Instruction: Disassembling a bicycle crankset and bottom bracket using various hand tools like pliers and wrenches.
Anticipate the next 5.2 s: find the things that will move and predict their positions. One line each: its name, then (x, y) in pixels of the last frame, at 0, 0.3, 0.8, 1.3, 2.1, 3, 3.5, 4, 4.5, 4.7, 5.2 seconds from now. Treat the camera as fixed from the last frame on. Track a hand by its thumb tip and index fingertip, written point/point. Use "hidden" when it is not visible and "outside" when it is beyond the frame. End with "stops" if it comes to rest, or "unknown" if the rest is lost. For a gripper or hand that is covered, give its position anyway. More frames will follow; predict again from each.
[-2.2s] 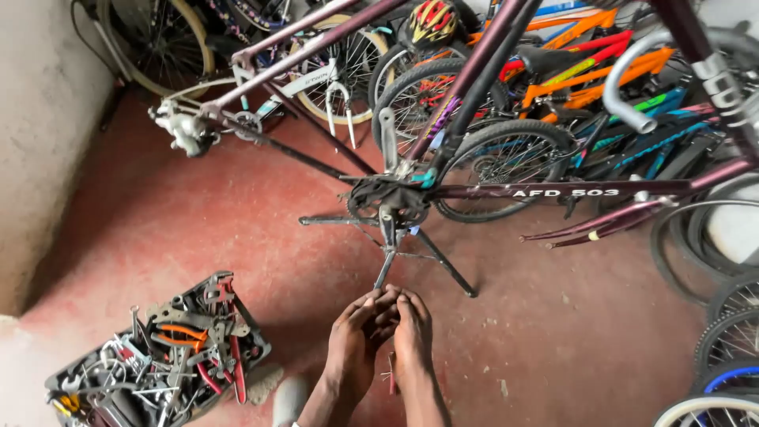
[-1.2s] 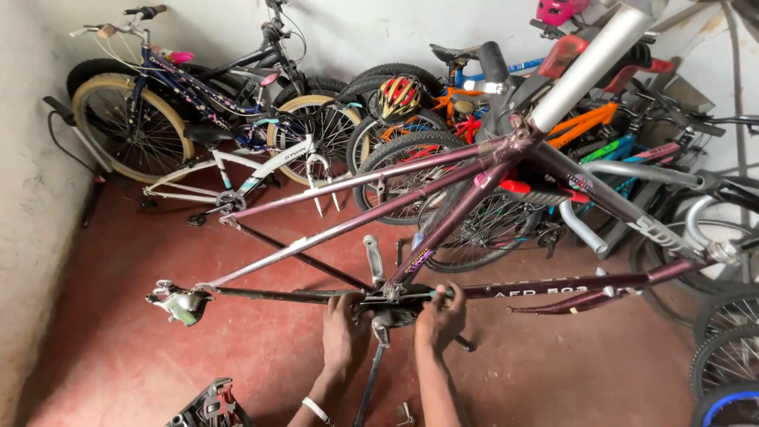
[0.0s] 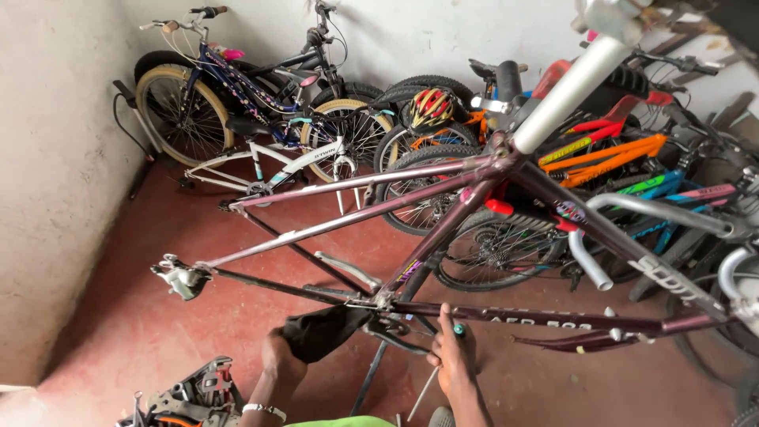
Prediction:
teal T-handle hex wrench: (448, 351) (397, 346) (405, 359) (394, 361) (415, 318) (410, 314) (407, 310) (398, 309) (398, 307) (398, 306) (405, 307)
black rag: (320, 332) (355, 339) (328, 293) (327, 293) (349, 290) (356, 294) (367, 283) (379, 281) hidden hidden hidden
left hand: (304, 317)/(313, 315) (372, 317)/(389, 324) (358, 304)/(360, 284) (360, 304)/(361, 290) (368, 302)/(365, 293) (382, 308)/(376, 284) (382, 290)/(370, 296) (383, 288)/(376, 293) (388, 285)/(375, 292) (389, 285)/(377, 292) (388, 286)/(379, 299)
right hand: (447, 307)/(441, 322) (381, 321)/(378, 318) (395, 335)/(394, 333) (390, 349)/(391, 352) (417, 296)/(414, 308) (414, 299)/(414, 308) (408, 295)/(419, 307) (413, 302)/(417, 308) (411, 295)/(414, 305) (408, 297)/(414, 305) (408, 311)/(420, 304)

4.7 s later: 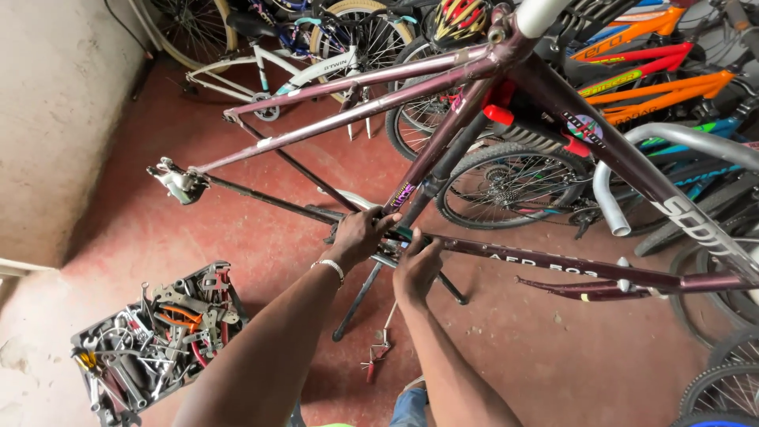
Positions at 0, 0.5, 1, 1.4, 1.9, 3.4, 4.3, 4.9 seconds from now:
teal T-handle hex wrench: (407, 240) (414, 242) (419, 251) (437, 257) (433, 274) (426, 264) (424, 271) (433, 272)
left hand: (400, 217)/(387, 224) (398, 218)/(388, 231) (396, 232)/(388, 234) (403, 230)/(393, 244) (406, 235)/(390, 244) (403, 238)/(386, 243) (400, 242)/(384, 246) (378, 229)/(384, 240)
right hand: (419, 231)/(425, 240) (418, 245)/(431, 239) (425, 254)/(428, 259) (453, 248)/(445, 258) (430, 250)/(429, 265) (417, 245)/(421, 257) (422, 257)/(420, 257) (429, 256)/(431, 266)

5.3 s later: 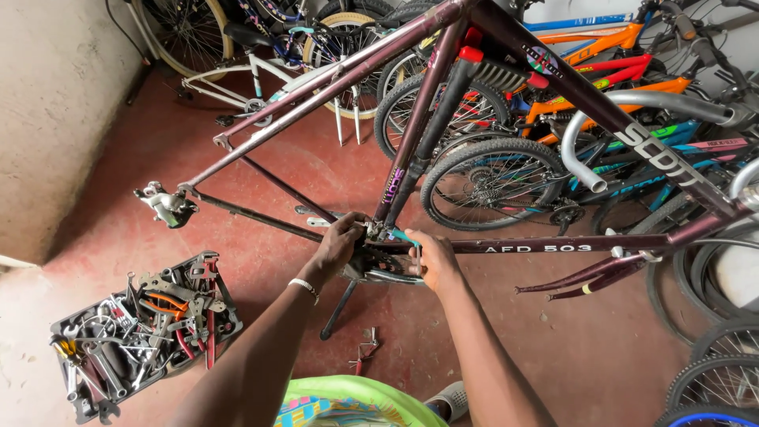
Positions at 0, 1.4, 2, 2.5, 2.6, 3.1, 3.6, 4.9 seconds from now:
teal T-handle hex wrench: (414, 247) (410, 242) (402, 249) (451, 242) (462, 240) (456, 244) stops
black rag: (358, 251) (362, 234) (366, 234) (368, 230) stops
left hand: (360, 229)/(370, 220) (384, 240)/(369, 224) (385, 236)/(369, 224) (382, 235)/(374, 203) stops
right hand: (406, 229)/(410, 237) (408, 224)/(407, 244) (402, 244)/(401, 241) (459, 230)/(464, 235) (472, 230)/(477, 235) (467, 234)/(466, 241) (463, 233)/(460, 241) (458, 259)/(468, 247)

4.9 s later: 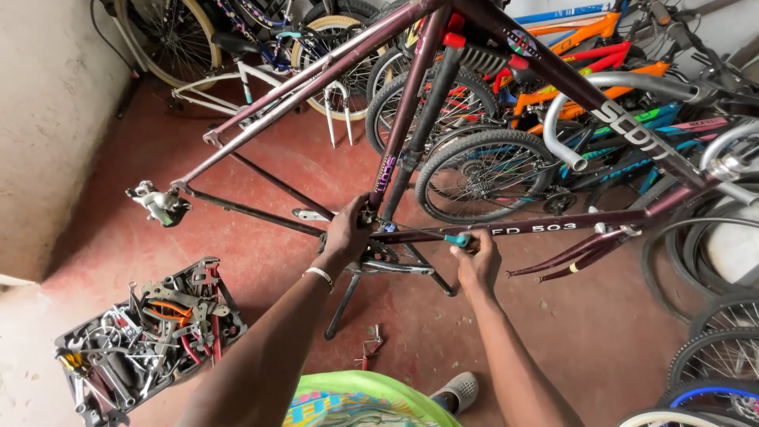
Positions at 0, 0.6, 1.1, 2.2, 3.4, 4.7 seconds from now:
teal T-handle hex wrench: (451, 238) (452, 236) (455, 224) (449, 230) (446, 250) (496, 238)
right hand: (453, 249)/(462, 238) (458, 246)/(462, 233) (465, 226)/(487, 212) (458, 240)/(460, 227) (462, 256)/(457, 253) (498, 222)/(486, 226)

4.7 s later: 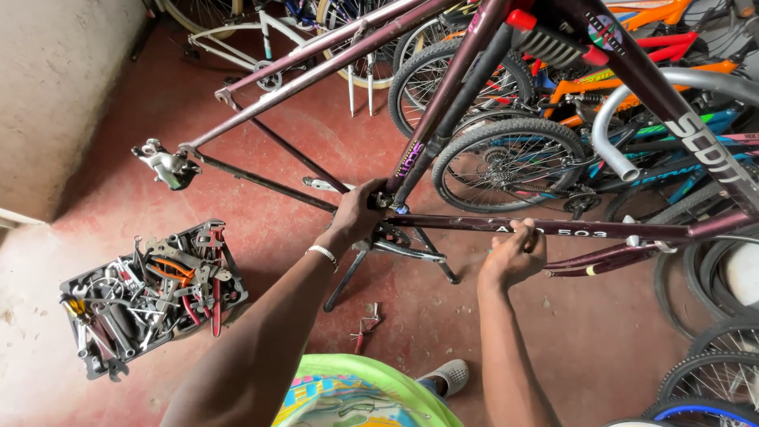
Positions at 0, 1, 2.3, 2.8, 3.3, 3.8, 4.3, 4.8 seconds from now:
teal T-handle hex wrench: (524, 237) (401, 246) (404, 257) (401, 249) (405, 244) (402, 245) stops
right hand: (529, 220)/(515, 223) (403, 192)/(400, 200) (408, 195)/(400, 204) (405, 190)/(398, 205) (405, 190)/(401, 197) (403, 195)/(396, 202) (402, 189)/(399, 198) (398, 193)/(400, 193)

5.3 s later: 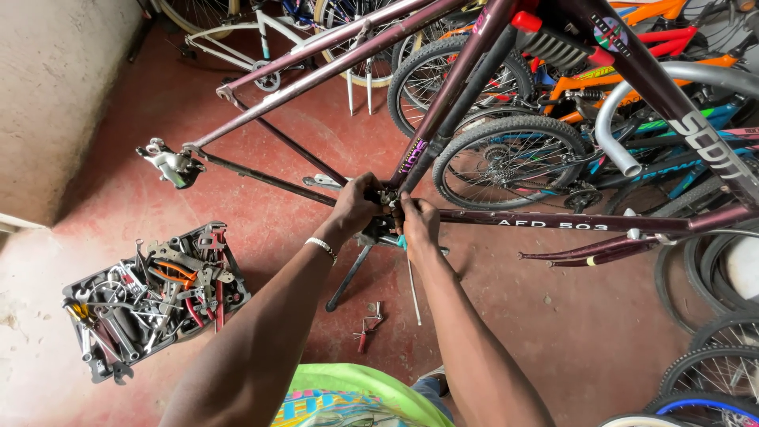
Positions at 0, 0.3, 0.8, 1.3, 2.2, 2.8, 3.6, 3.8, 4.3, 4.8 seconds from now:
teal T-handle hex wrench: (404, 249) (403, 245) (402, 246) (403, 249) (426, 273) (463, 271) (453, 269) (454, 273) (479, 315) (500, 327)
black rag: (374, 198) (372, 196) (372, 197) (371, 198) (387, 250) (414, 271) (431, 234) (435, 237) (433, 226) (378, 206)
silver front derailleur: (389, 198) (388, 196) (388, 197) (386, 198) (384, 213) (410, 222) (429, 207) (430, 206) (454, 191) (495, 184)
left hand: (393, 208)/(383, 191) (391, 207)/(380, 191) (391, 208)/(381, 192) (387, 206)/(380, 191) (396, 222)/(392, 205) (416, 188)/(416, 222) (450, 229)/(442, 197) (447, 230)/(438, 194) (434, 220)/(422, 201) (400, 205)/(400, 187)
right hand: (405, 195)/(400, 206) (400, 198)/(399, 195) (398, 196)/(398, 202) (408, 199)/(405, 207) (442, 225)/(435, 229) (493, 208)/(477, 210) (473, 211)/(471, 217) (464, 213)/(453, 214) (471, 208)/(463, 210) (510, 206)/(498, 205)

